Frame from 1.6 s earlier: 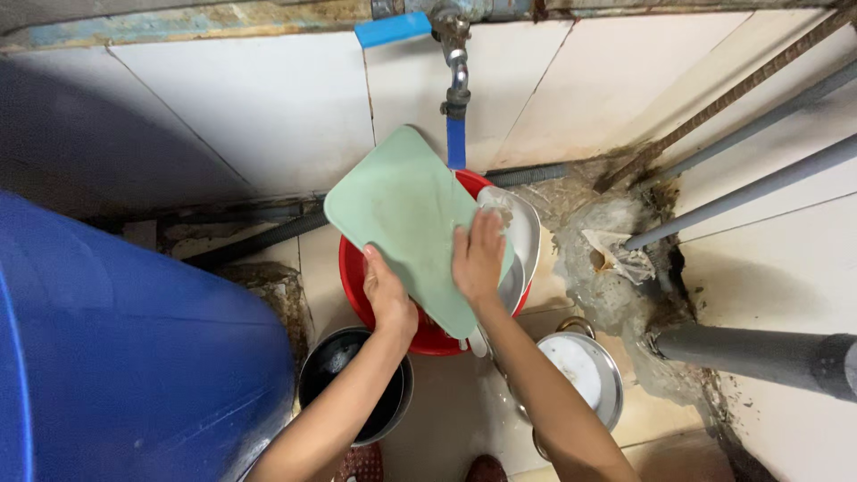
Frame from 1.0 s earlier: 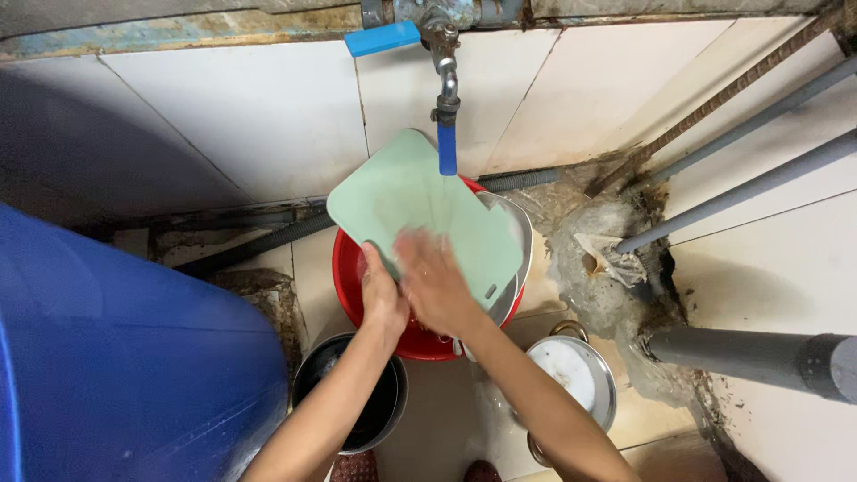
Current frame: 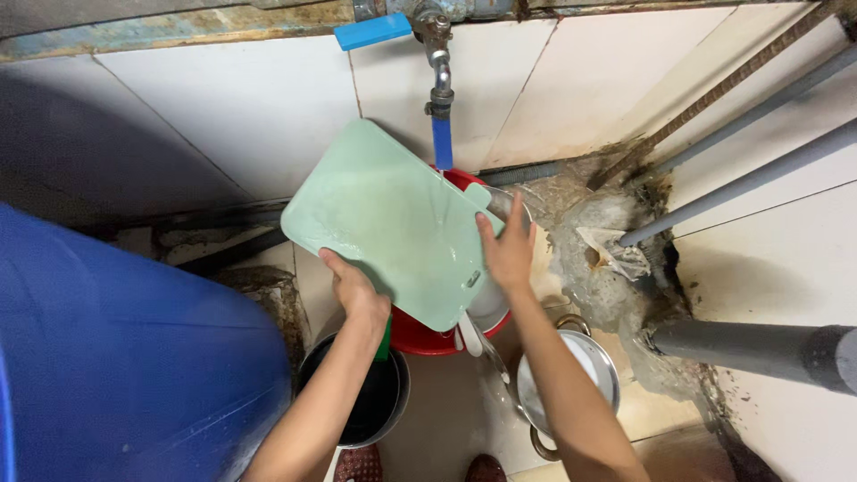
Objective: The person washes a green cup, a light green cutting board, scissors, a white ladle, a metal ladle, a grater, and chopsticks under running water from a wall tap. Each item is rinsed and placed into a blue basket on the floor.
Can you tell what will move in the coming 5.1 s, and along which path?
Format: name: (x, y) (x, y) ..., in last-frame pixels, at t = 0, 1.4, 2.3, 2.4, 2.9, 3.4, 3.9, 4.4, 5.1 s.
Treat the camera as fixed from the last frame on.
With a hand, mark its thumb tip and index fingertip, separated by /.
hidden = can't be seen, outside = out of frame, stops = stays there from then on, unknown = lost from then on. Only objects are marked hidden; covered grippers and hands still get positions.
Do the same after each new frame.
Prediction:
light green cutting board: (394, 224) (475, 281) (516, 275) (516, 277) (492, 280) (537, 272) (527, 251) (481, 269) (543, 298)
left hand: (322, 251)/(346, 250) (483, 242)/(471, 208) (463, 272)/(449, 238) (429, 259)/(404, 235) (385, 229)/(406, 245) (426, 273)/(436, 254) (432, 249)/(446, 250) (403, 280)/(419, 279) (438, 287)/(466, 292)
right hand: (479, 217)/(517, 191) (576, 250)/(557, 250) (619, 246)/(600, 244) (622, 247)/(602, 245) (564, 308)/(566, 294) (649, 273)/(647, 251) (616, 236)/(607, 234) (542, 247)/(549, 219) (456, 290)/(444, 248)

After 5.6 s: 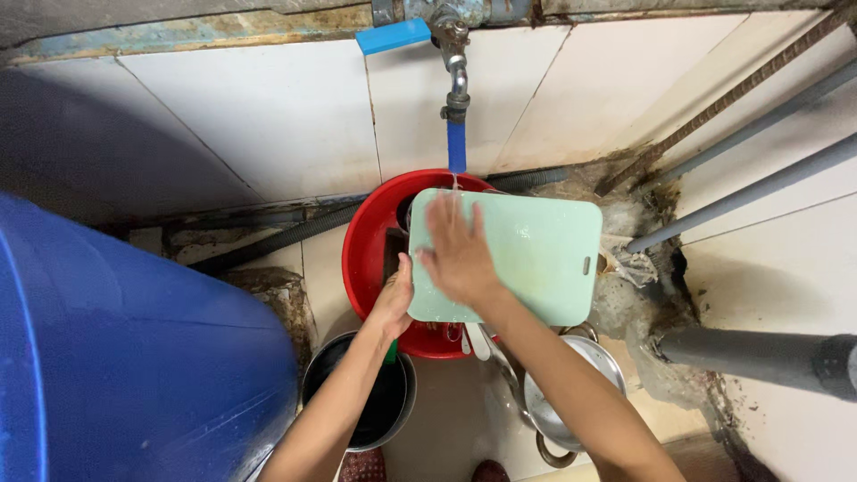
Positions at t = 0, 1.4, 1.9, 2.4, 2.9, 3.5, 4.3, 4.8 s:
light green cutting board: (505, 258) (422, 292) (414, 282) (403, 266) (404, 256) (491, 284) outside outside
left hand: (401, 254)/(432, 260) (360, 303)/(377, 300) (358, 307)/(375, 302) (365, 315)/(379, 300) (355, 322)/(373, 315) (428, 339)/(443, 341) outside outside
right hand: (422, 257)/(426, 211) (439, 256)/(455, 218) (432, 267)/(444, 224) (447, 266)/(473, 237) (491, 248)/(495, 236) (576, 259)/(575, 250) outside outside

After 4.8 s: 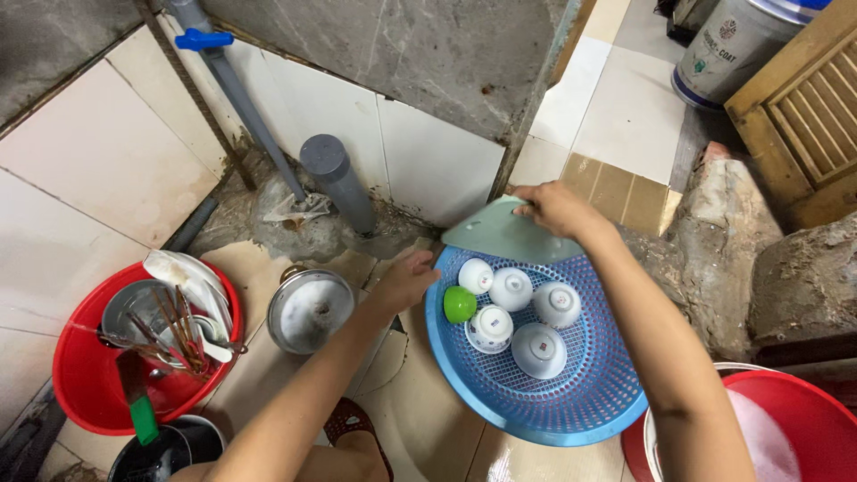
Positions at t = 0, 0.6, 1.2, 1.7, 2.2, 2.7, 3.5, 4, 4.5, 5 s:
light green cutting board: (513, 234) (543, 225) (543, 221) (543, 221) hidden hidden hidden hidden hidden hidden
red-handled metal tongs: (188, 337) (188, 337) (188, 337) (188, 337) (188, 337) (217, 259) (206, 233) (198, 259) stops
bunch of brown chopsticks: (170, 335) (170, 335) (170, 335) (170, 335) (170, 335) (198, 275) (184, 266) (162, 278) (158, 269) (158, 269)
left hand: (438, 274)/(432, 257) (435, 255)/(435, 249) (407, 239)/(412, 232) (241, 216)/(249, 221) (166, 273)/(173, 274) (188, 268)/(176, 277) (200, 266)/(167, 262) (183, 273)/(170, 282) (167, 223)/(177, 223) (155, 223)/(180, 228)
right hand: (515, 212)/(515, 203) (517, 188)/(509, 185) (429, 192)/(415, 177) (239, 206)/(220, 202) (193, 261)/(197, 261) (202, 249)/(210, 247) (195, 227)/(205, 232) (178, 254)/(185, 260) (190, 245)/(195, 250) (184, 247)/(193, 254)

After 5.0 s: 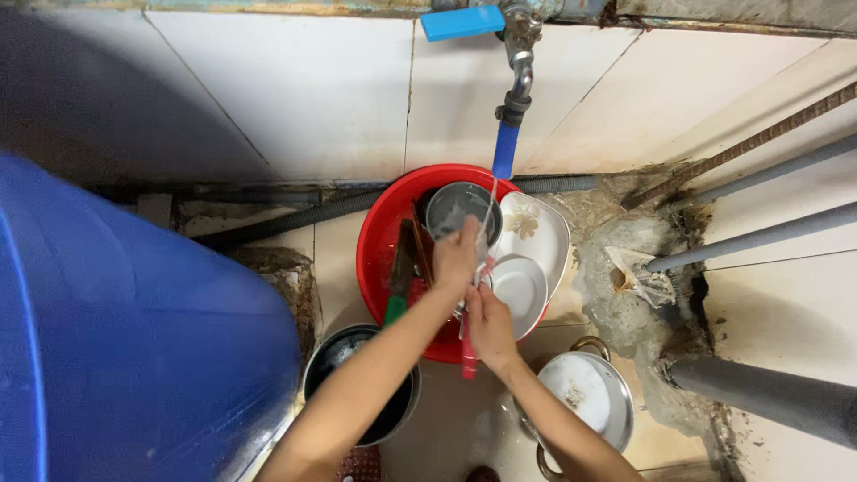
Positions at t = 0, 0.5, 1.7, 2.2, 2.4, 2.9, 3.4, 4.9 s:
red-handled metal tongs: (470, 297) (458, 297) (470, 286) (501, 308) (491, 301) (478, 237) (480, 237) outside
left hand: (479, 226)/(487, 250) (465, 240)/(466, 252) (436, 223)/(458, 226) (476, 242)/(476, 249) (459, 230)/(475, 250) (459, 241)/(483, 265) (460, 241)/(482, 254) (663, 408)/(654, 385)
right hand: (473, 287)/(468, 294) (492, 261)/(494, 267) (484, 234)/(496, 219) (489, 238)/(489, 232) (485, 230)/(480, 234) (474, 218)/(475, 205) (469, 240)/(465, 231) outside

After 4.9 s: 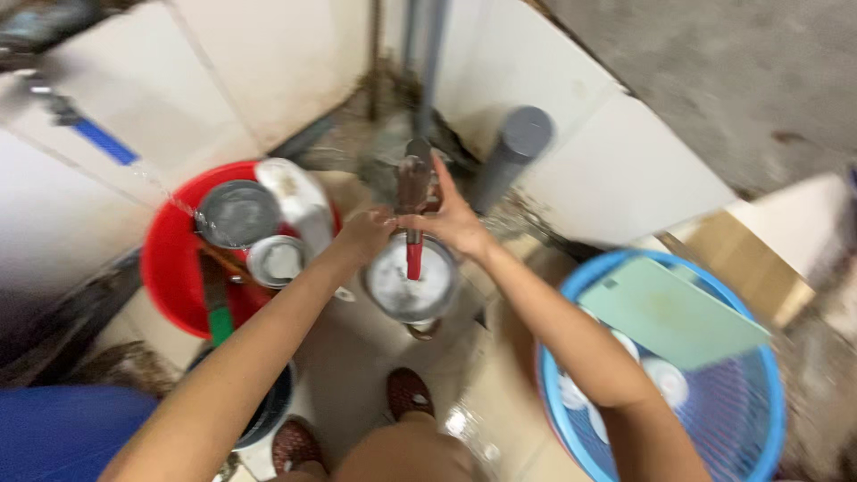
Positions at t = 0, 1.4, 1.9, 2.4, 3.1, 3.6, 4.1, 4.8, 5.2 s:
red-handled metal tongs: (416, 208) (657, 329) hidden hidden hidden hidden hidden hidden hidden
white plastic rice paddle: (307, 259) (307, 259) (307, 259) (307, 259) (314, 244) (311, 218) (298, 225) (279, 220) (274, 220)
left hand: (396, 220)/(395, 213) (583, 300)/(581, 297) (442, 207)/(442, 209) (292, 214)/(297, 212) (283, 215)/(289, 221) (295, 207)/(280, 182) (258, 189)/(271, 186) (247, 193)/(269, 184) (251, 190)/(262, 179)
right hand: (401, 223)/(436, 149) (613, 314)/(620, 285) (452, 215)/(438, 211) (309, 249)/(309, 227) (299, 240)/(297, 231) (305, 199)/(304, 217) (285, 205)/(293, 225) (258, 204)/(250, 179) (250, 192)/(245, 164)

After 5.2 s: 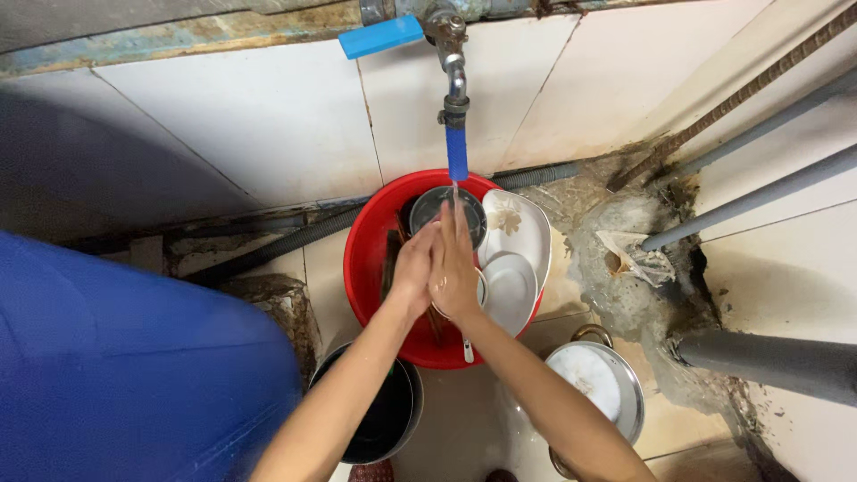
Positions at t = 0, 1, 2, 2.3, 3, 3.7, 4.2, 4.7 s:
white plastic rice paddle: (438, 274) (443, 247) (449, 294) (455, 295) (466, 264) (414, 273) (437, 276) (433, 273)
small metal spoon: (467, 345) (467, 345) (467, 345) (467, 345) (470, 328) (466, 295) (473, 289) (471, 287)
left hand: (436, 232)/(451, 221) (447, 223)/(449, 223) (430, 247)/(465, 270) (450, 249)/(474, 282) (484, 264)/(484, 265) (432, 260)/(434, 248) (444, 253)/(454, 261) (442, 249)/(450, 247)
right hand: (438, 240)/(449, 204) (456, 266)/(459, 289) (463, 237)/(463, 252) (464, 224)/(457, 247) (468, 288)/(473, 284) (459, 276)/(455, 277) (454, 267)/(458, 257) (450, 267)/(460, 261)

